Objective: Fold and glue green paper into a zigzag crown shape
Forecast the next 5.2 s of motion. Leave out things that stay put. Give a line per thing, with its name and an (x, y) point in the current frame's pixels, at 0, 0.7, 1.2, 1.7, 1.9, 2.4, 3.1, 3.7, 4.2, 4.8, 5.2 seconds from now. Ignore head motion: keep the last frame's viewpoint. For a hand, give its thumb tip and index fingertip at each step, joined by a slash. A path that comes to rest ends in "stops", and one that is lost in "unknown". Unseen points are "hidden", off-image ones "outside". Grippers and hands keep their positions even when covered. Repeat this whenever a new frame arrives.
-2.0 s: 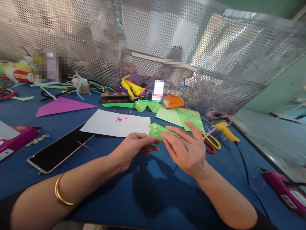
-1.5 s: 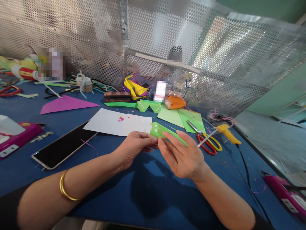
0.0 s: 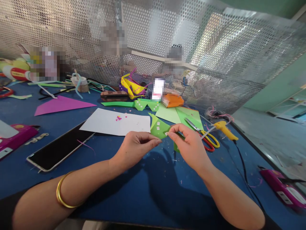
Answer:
green paper glasses cutout with sequins: (165, 130) (164, 133) (163, 132) (162, 132) (162, 132) (164, 136) stops
right hand: (169, 132)/(170, 137) (166, 134)/(167, 139) (164, 137)/(164, 140) (163, 139)/(164, 142) (162, 139)/(163, 143) (167, 134)/(165, 129) (164, 136)/(164, 133) stops

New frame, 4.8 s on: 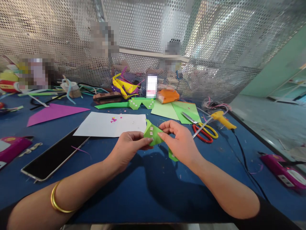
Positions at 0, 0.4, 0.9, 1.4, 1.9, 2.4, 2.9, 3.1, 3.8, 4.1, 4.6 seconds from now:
green paper glasses cutout with sequins: (159, 135) (159, 135) (158, 136) (159, 135) (158, 136) (159, 134) (154, 118) (151, 116) (150, 121) (148, 115) (138, 104)
left hand: (156, 139)/(154, 141) (157, 139)/(154, 141) (154, 136)/(151, 143) (156, 140)/(154, 141) (153, 134)/(151, 143) (157, 140)/(154, 143) (143, 123)/(141, 127) (141, 123)/(140, 126) (144, 125)/(144, 130) (142, 125)/(142, 127) (145, 129)/(143, 137)
right hand: (160, 133)/(159, 131) (160, 132)/(159, 130) (159, 134)/(159, 131) (160, 133)/(159, 131) (159, 135)/(158, 133) (160, 132)/(159, 130) (181, 113)/(179, 113) (168, 120)/(170, 115) (168, 114)/(165, 109) (151, 110)/(150, 114) (143, 100)/(143, 102)

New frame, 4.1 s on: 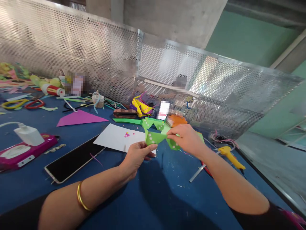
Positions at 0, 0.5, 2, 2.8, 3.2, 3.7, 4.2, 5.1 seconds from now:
green paper glasses cutout with sequins: (163, 137) (152, 123) (154, 122) stops
scissors with red and yellow handles: (206, 168) (206, 168) (206, 168) (216, 157) (214, 156) (212, 155) stops
left hand: (159, 145)/(157, 147) (160, 150)/(157, 158) (178, 163)/(176, 161) (193, 150)/(190, 144) (187, 146)/(184, 141) (190, 146)/(186, 141) (191, 145)/(186, 140) (190, 143)/(186, 138)
right hand: (167, 134)/(165, 137) (157, 121)/(157, 123) (201, 159)/(199, 158) (207, 160)/(207, 165) (206, 162)/(206, 164) (205, 162)/(205, 164) (206, 161)/(205, 164) (206, 159)/(206, 162)

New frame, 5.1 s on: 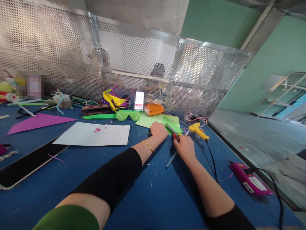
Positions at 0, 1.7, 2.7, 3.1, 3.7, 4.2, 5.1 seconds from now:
bright green triangular paper sheet: (171, 124) hidden (151, 137) (150, 139) (151, 139) (151, 137) (154, 137)
scissors with red and yellow handles: (175, 134) (174, 137) (176, 140) stops
right hand: (176, 140)/(177, 143) (176, 144)/(173, 145) (166, 131)/(166, 132) (166, 131)/(167, 134) (160, 136)/(163, 140) (159, 137)/(161, 141) (162, 134)/(166, 140)

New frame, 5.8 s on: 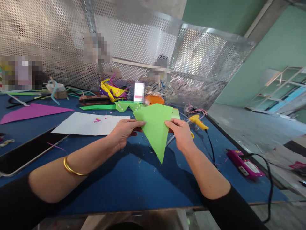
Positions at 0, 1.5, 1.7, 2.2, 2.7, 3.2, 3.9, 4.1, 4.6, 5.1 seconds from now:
bright green triangular paper sheet: (157, 126) (156, 118) (147, 146) (148, 165) (148, 162) (147, 154) (146, 158) (146, 161) (146, 161) (146, 157)
left hand: (148, 123)/(145, 124) (142, 120)/(144, 119) (130, 145)/(138, 142) (126, 175)/(135, 176) (128, 173)/(133, 172) (128, 165)/(130, 171) (126, 165)/(132, 169) (124, 168)/(132, 169) (127, 171)/(131, 173) (131, 164)/(129, 171)
right hand: (165, 122)/(167, 127) (173, 121)/(174, 123) (172, 148)/(165, 147) (168, 176)/(161, 172) (166, 174)/(159, 172) (163, 170)/(161, 173) (166, 170)/(160, 170) (165, 173)/(158, 173) (162, 173)/(159, 175) (159, 172)/(162, 179)

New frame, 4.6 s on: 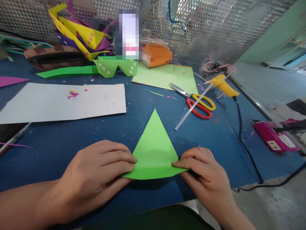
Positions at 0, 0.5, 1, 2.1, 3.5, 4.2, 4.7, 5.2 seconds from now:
bright green triangular paper sheet: (155, 150) (155, 144) (155, 144) (156, 144) (155, 150) (146, 115) (138, 124) (128, 116)
left hand: (130, 171)/(137, 171) (135, 160)/(134, 168) (135, 156)/(123, 163) (151, 198)/(161, 168) (139, 200)/(131, 171) (150, 104)/(147, 105) (149, 120)/(146, 119) (136, 111)/(135, 110)
right hand: (179, 164)/(174, 166) (175, 163)/(180, 170) (172, 160)/(183, 167) (170, 158)/(183, 163) (183, 178)/(171, 168) (173, 102)/(174, 111) (166, 108)/(167, 116) (202, 111)/(200, 102)

